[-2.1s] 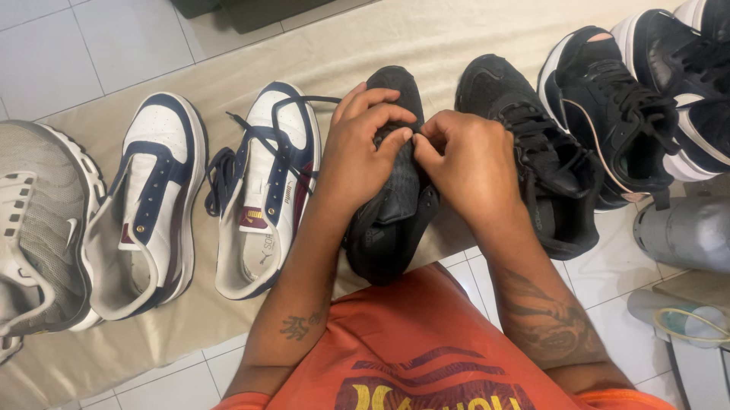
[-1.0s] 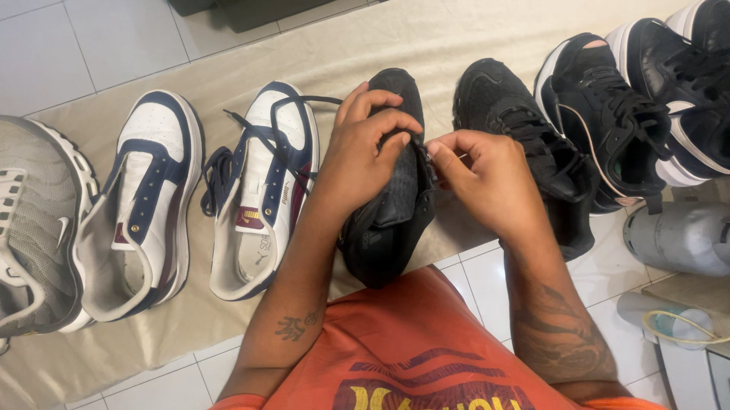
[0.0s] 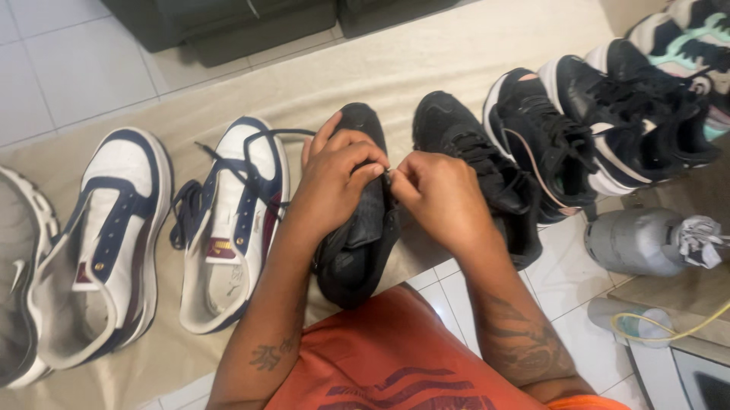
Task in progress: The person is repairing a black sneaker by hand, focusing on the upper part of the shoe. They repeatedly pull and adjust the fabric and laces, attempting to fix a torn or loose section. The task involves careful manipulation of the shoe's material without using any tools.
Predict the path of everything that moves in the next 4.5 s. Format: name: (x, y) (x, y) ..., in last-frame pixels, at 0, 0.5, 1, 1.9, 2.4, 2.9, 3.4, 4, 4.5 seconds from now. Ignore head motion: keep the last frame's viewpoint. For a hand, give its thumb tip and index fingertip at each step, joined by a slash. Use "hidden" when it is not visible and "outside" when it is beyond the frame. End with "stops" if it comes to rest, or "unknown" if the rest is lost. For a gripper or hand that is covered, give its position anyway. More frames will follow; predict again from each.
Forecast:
black shoelace: (277, 132) (278, 133) (279, 130) (281, 125) (314, 113) (295, 118) (304, 104) (403, 74) (453, 102)
left hand: (382, 170)/(384, 167) (380, 170)/(384, 164) (385, 171)/(383, 167) (368, 154)/(369, 151) (324, 134)/(328, 128) (366, 205)/(322, 158) (366, 219)/(322, 201) (370, 209)/(329, 172) (346, 227)/(336, 184)
right hand: (394, 174)/(403, 182) (392, 175)/(404, 190) (384, 177)/(406, 186) (391, 173)/(396, 176) (364, 147)/(363, 135) (360, 169)/(355, 154) (349, 196)/(334, 174) (401, 99)/(395, 117) (514, 108)/(497, 93)

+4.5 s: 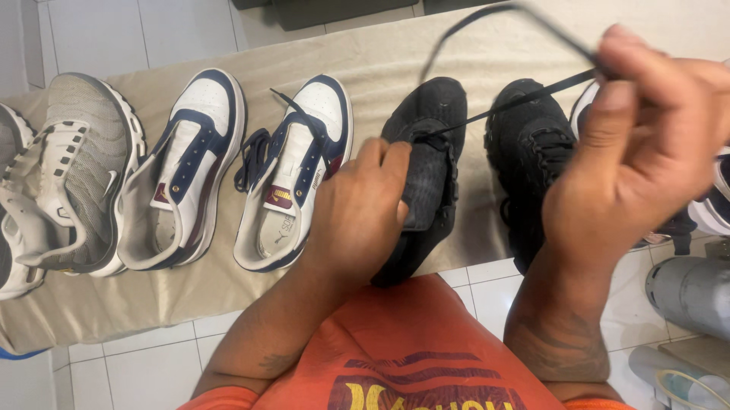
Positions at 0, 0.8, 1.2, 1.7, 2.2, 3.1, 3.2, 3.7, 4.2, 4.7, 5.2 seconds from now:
black sneaker: (421, 180) (410, 176) (405, 176) (405, 182) (411, 182) (411, 175) (412, 175) (415, 177) (417, 180) (417, 181) (415, 175)
black shoelace: (559, 85) (537, 106) (460, 139) (437, 100) (405, 129) (402, 118) (402, 118) (408, 118) (403, 120) (397, 122) (406, 113)
left hand: (401, 201)/(402, 155) (392, 134)/(374, 150) (375, 105)/(363, 94) (390, 115)/(368, 55) (396, 147)/(395, 122) (409, 126)/(388, 118) (409, 123)/(387, 118) (406, 128)/(388, 121) (410, 135)/(397, 126) (407, 133)/(390, 129) (402, 127)/(389, 124)
right hand: (633, 101)/(614, 83) (657, 108)/(679, 133) (497, 136)/(483, 114) (397, 149)/(403, 121) (409, 131)/(416, 128) (414, 126)/(413, 121) (414, 122)/(416, 121) (440, 103)/(434, 101) (434, 114)/(420, 109) (413, 128)/(410, 119) (456, 90)/(453, 69)

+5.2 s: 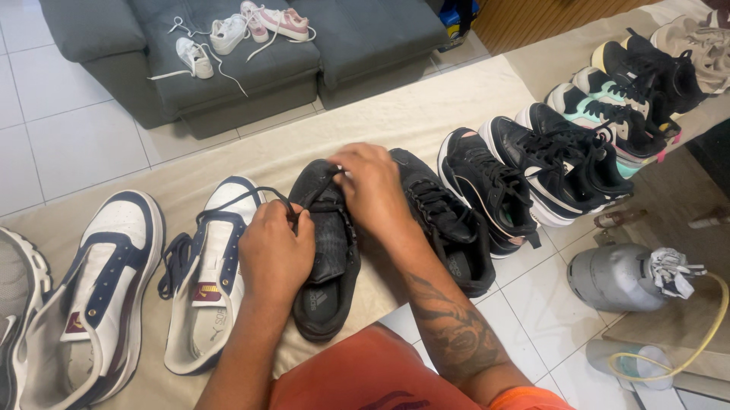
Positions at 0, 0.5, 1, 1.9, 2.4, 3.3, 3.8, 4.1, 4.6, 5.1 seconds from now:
black shoelace: (306, 203) (300, 213) (301, 210) (319, 211) (312, 216) (313, 217) (332, 209) (350, 177) (356, 191) (348, 175)
left hand: (306, 214)/(295, 215) (308, 218)/(297, 213) (308, 217)/(299, 215) (308, 220)/(302, 211) (312, 220)/(302, 212) (306, 220)/(304, 211) (302, 221)/(302, 214) (299, 221)/(300, 212) (319, 233)/(324, 206) (317, 191)/(310, 189)
right hand: (339, 178)/(331, 164) (314, 204)/(309, 198) (313, 205)/(302, 197) (344, 185)/(338, 182) (318, 217)/(315, 206) (318, 211)/(315, 201) (340, 164)/(340, 159) (356, 145)/(354, 137) (379, 219)/(398, 178) (344, 206)/(342, 194)

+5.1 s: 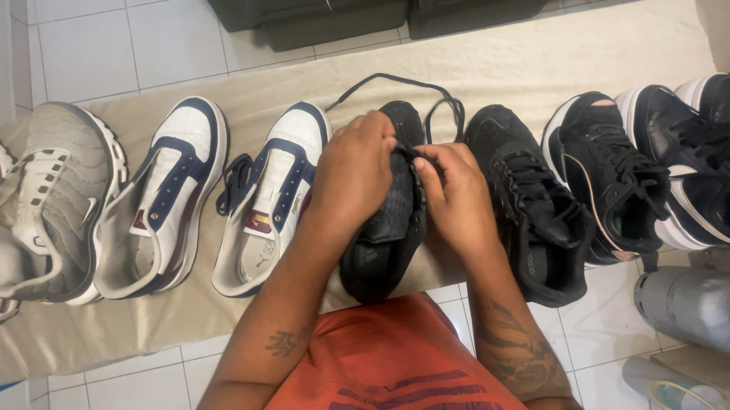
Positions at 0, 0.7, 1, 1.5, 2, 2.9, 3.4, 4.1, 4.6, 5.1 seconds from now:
black sneaker: (390, 203) (385, 203) (385, 203) (387, 208) (390, 209) (396, 202) (396, 206) (394, 203) (395, 188) (399, 177)
black shoelace: (433, 123) (394, 152) (421, 160) (396, 146) (387, 145) (367, 153) (368, 166) (379, 155) (392, 143) (403, 151)
left hand: (392, 137)/(385, 133) (219, 101)/(190, 53) (321, 120)/(255, 46) (385, 178)/(357, 116) (376, 185)/(379, 134) (373, 186)/(348, 149) (378, 189)/(337, 127) (375, 181)/(364, 148) (362, 178)/(358, 132) (362, 191)/(369, 172)
right hand: (419, 161)/(420, 146) (517, 123)/(551, 85) (511, 110)/(527, 82) (431, 154)/(422, 132) (392, 158)/(394, 146) (393, 164)/(378, 150) (391, 170)/(385, 155) (397, 168)/(399, 131) (431, 164)/(429, 140) (439, 169)/(450, 158)

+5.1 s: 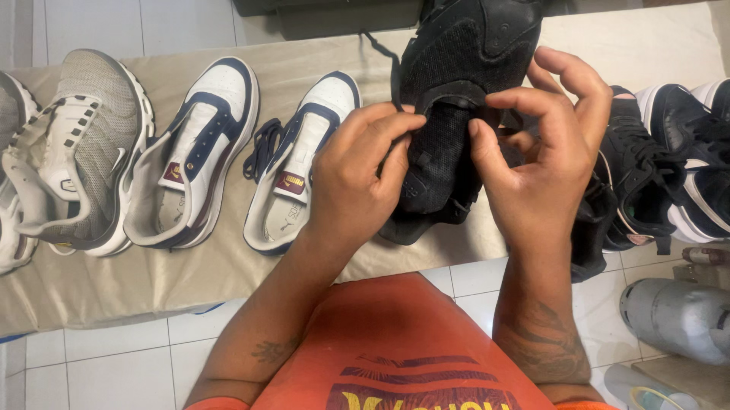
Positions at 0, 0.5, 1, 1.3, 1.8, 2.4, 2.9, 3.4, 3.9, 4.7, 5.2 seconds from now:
black sneaker: (449, 117) (451, 117) (426, 107) (435, 115) (419, 132) (420, 141) (421, 146) (426, 144) (430, 145) (426, 144) (458, 126)
black shoelace: (447, 101) (436, 101) (419, 70) (427, 77) (418, 96) (411, 103) (412, 100) (413, 110) (413, 111) (411, 110) (447, 131)
left hand: (403, 139)/(416, 117) (404, 152)/(417, 137) (386, 109)/(360, 32) (391, 120)/(377, 50) (399, 111)/(393, 76) (405, 119)/(403, 91) (405, 127)/(403, 108) (406, 126)/(403, 78) (410, 127)/(405, 82) (404, 127)/(399, 87) (418, 139)/(406, 123)
right hand: (479, 122)/(494, 108) (447, 121)/(470, 110) (443, 111)/(460, 80) (469, 120)/(497, 58) (453, 136)/(460, 88) (422, 114)/(430, 98) (422, 108)/(432, 99) (434, 115)/(433, 99) (428, 124)/(436, 111) (433, 113)/(443, 103) (500, 120)/(532, 106)

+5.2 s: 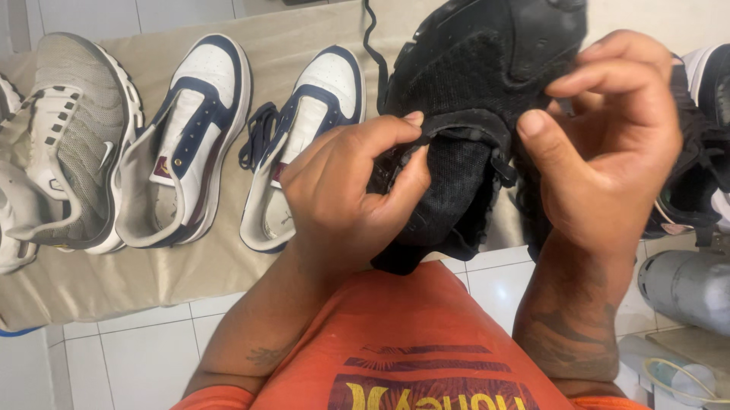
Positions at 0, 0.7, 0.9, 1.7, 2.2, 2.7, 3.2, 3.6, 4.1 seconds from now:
black sneaker: (470, 123) (452, 117) (453, 116) (445, 125) (442, 127) (429, 120) (411, 116) (386, 113) (392, 116)
black shoelace: (456, 132) (447, 113) (448, 112) (447, 119) (446, 125) (434, 121) (434, 131) (420, 116) (426, 124)
left hand: (421, 141)/(405, 127) (419, 129)/(410, 111) (418, 129)/(415, 108) (430, 132)/(429, 112) (427, 144)/(424, 124) (406, 131)/(399, 120) (418, 137)/(437, 118) (403, 105)/(397, 97) (416, 123)/(404, 116)
right hand: (521, 111)/(561, 94) (470, 131)/(484, 131) (469, 128)/(489, 127) (459, 139)/(475, 126) (455, 150)/(477, 128) (427, 191)/(516, 65) (430, 186)/(488, 61) (436, 178)/(451, 106) (423, 142)/(447, 118)

